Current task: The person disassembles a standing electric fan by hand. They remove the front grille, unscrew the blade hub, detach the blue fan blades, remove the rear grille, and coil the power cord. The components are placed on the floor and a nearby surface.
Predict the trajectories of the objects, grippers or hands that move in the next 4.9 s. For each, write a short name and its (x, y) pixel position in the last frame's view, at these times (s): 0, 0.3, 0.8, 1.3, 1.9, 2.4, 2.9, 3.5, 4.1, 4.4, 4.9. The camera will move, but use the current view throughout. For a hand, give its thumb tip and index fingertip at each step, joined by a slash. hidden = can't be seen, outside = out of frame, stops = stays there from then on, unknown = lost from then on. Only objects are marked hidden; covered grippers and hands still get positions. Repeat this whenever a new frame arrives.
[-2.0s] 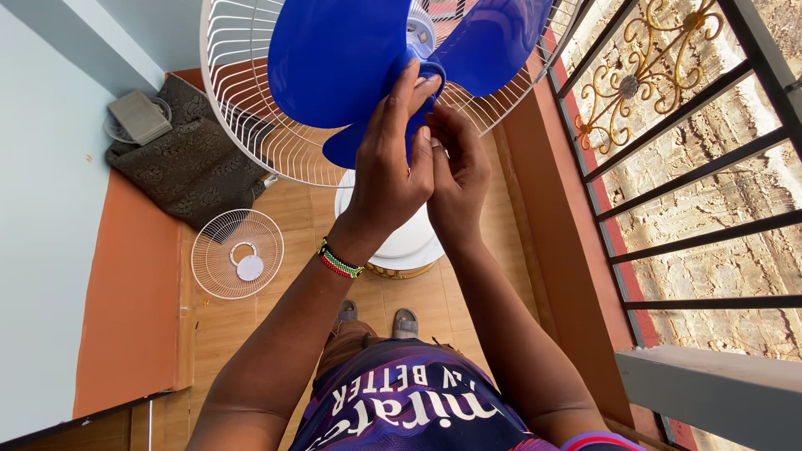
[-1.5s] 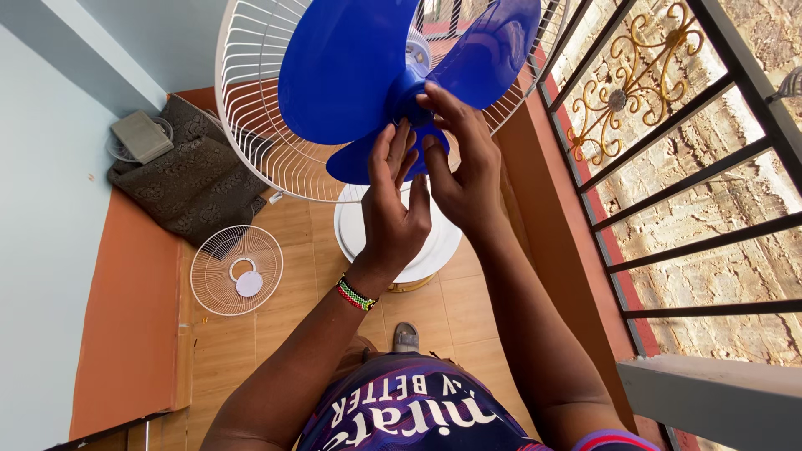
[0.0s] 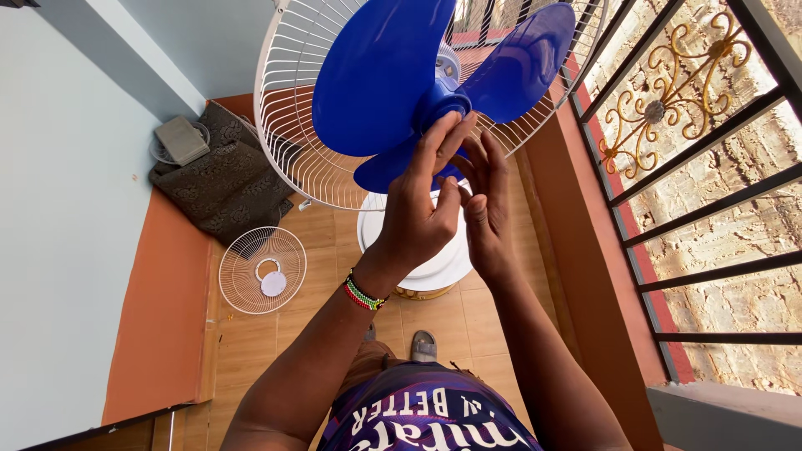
blue blade hub cap: (452, 113) (453, 121) (450, 111) (463, 103) (456, 107) (449, 104) (447, 104) (445, 106) (451, 100) (453, 128) (384, 198)
left hand: (444, 180)/(447, 115) (426, 183)/(418, 132) (449, 165)/(454, 110) (442, 175)/(430, 120) (428, 157)/(421, 103) (413, 143)/(405, 107) (418, 136)/(409, 99) (420, 134)/(411, 101) (429, 135)/(414, 100) (431, 144)/(417, 110) (362, 215)/(364, 183)
right hand: (479, 195)/(489, 131) (484, 166)/(505, 105) (468, 183)/(473, 133) (478, 157)/(494, 98) (472, 180)/(489, 124) (444, 124)/(459, 111) (449, 130)/(466, 115) (463, 110)/(456, 122) (445, 117)/(460, 103) (477, 122)/(463, 128) (406, 196)/(401, 189)

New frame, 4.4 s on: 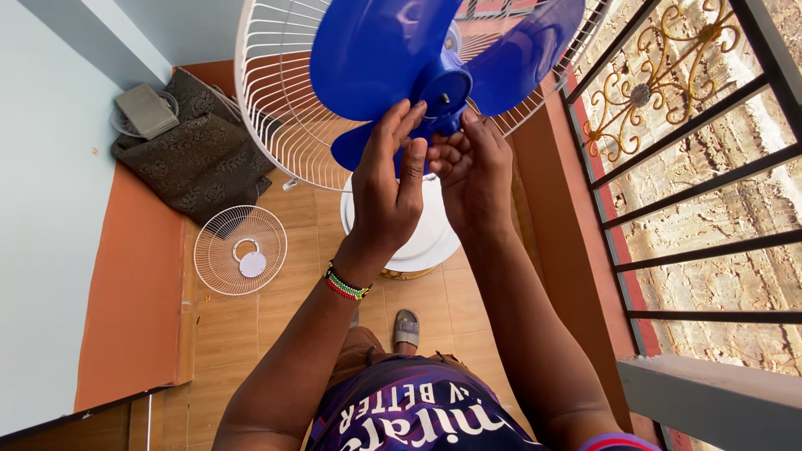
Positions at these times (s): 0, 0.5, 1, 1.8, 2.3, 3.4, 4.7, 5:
blue blade hub cap: (446, 120) (371, 204) (99, 376) outside outside outside hidden hidden
left hand: (422, 142)/(406, 101) (346, 226)/(348, 188) outside/(60, 402) outside outside outside (321, 259)/(306, 223) (360, 211)/(327, 167)
right hand: (472, 113)/(457, 120) (396, 201)/(389, 192) (127, 362)/(130, 345) outside outside outside (396, 237)/(410, 229) (401, 182)/(429, 168)

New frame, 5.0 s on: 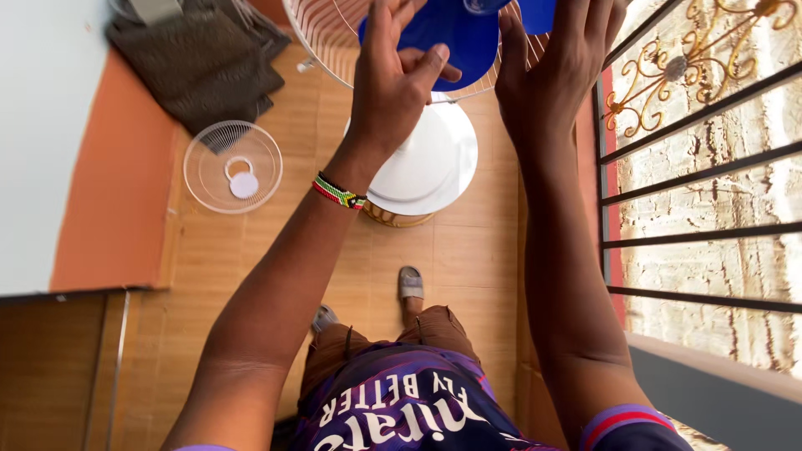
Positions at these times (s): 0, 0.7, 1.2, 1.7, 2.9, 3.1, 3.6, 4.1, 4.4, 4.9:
blue three-blade fan propeller: (476, 13) (457, 15) outside outside (308, 126) (188, 155) outside outside (27, 62) (68, 24)
left hand: (442, 48)/outside (442, 13)/(437, 12) (446, 15)/(437, 14) outside/(443, 9) (239, 103)/(262, 106) (152, 172)/(208, 175) (57, 272)/(68, 233) (45, 215)/(41, 194) (76, 157)/(38, 130) (108, 109)/(84, 73)

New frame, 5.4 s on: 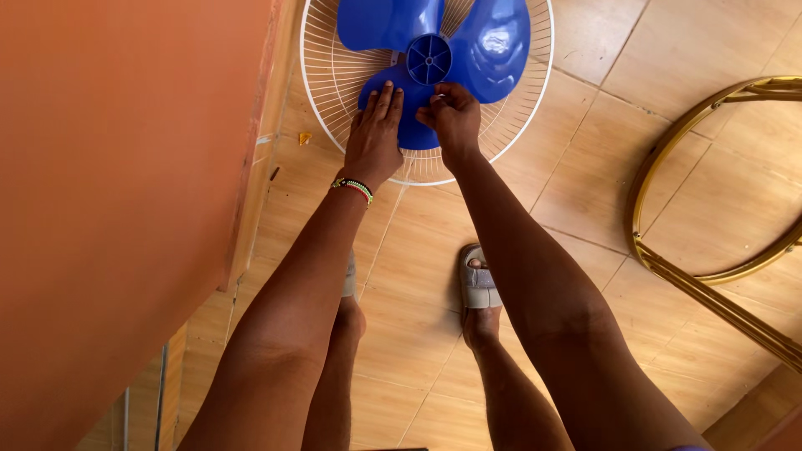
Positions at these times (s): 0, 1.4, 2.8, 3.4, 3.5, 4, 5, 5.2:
left hand: (390, 142)/(398, 93) outside outside outside outside outside outside unknown
right hand: (435, 100)/(432, 92) outside outside unknown

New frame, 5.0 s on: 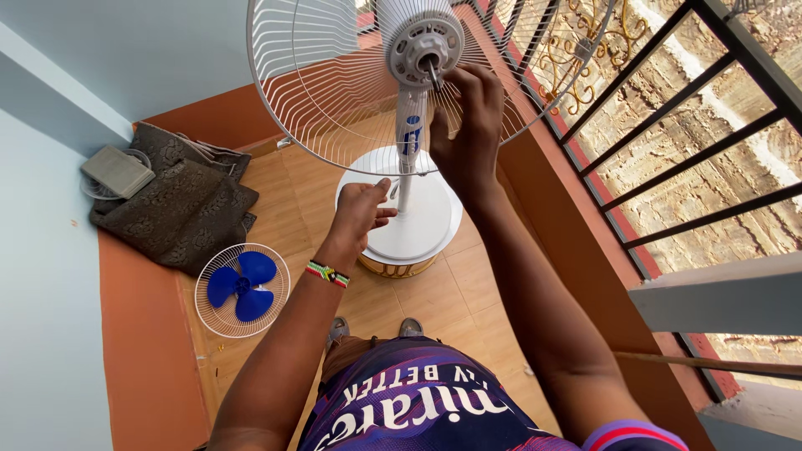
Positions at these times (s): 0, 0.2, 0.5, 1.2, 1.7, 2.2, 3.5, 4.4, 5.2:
white plastic locking ring: (427, 58) (427, 58) (438, 86) (445, 84) (443, 86) (445, 88) (451, 90) (455, 92) (481, 170)
left hand: (385, 178)/(381, 183) (391, 132)/(391, 117) (411, 86)/(422, 59) (407, 104)/(426, 63) (400, 109)/(428, 66) (401, 111)/(429, 68) (401, 116)/(426, 74) (421, 119)/(445, 76) (450, 149)/(453, 138)
right hand: (442, 109)/(445, 81) (446, 112)/(454, 84) (459, 103)/(456, 78) (483, 102)/(467, 94) (469, 78)/(453, 77) (495, 98)/(457, 97) (443, 113)/(477, 81) (458, 108)/(466, 82) (477, 159)/(484, 148)

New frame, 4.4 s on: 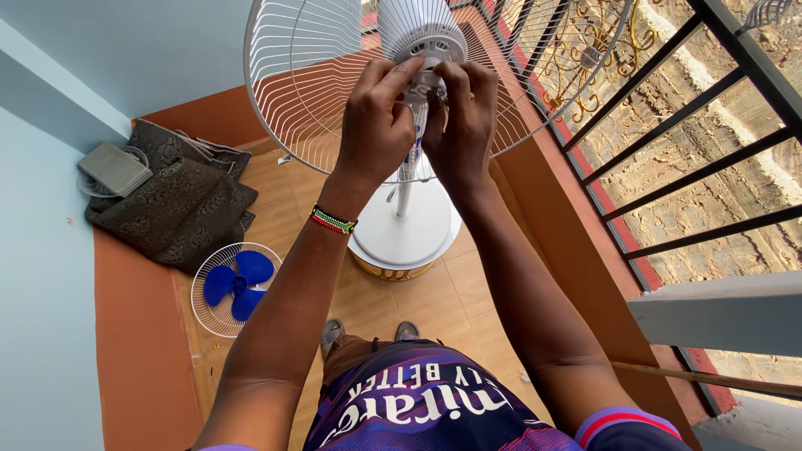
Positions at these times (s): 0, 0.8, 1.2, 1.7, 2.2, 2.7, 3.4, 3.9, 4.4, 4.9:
white plastic locking ring: (429, 74) (454, 156) (363, 203) outside outside outside outside outside hidden hidden
white wire rear fan grille: (429, 61) (429, 61) (429, 61) (429, 61) (429, 61) (429, 61) (429, 61) (429, 61) (429, 61) (515, 221)
left hand: (396, 102)/(420, 57) (424, 133)/(428, 123) (352, 200)/(351, 197) outside/(71, 447) outside outside outside outside (379, 302)/(349, 271) (408, 274)/(411, 246)
right hand: (434, 92)/(441, 64) (452, 145)/(459, 134) (390, 202)/(381, 172) outside/(100, 408) outside outside outside outside (390, 327)/(404, 309) (424, 283)/(430, 249)

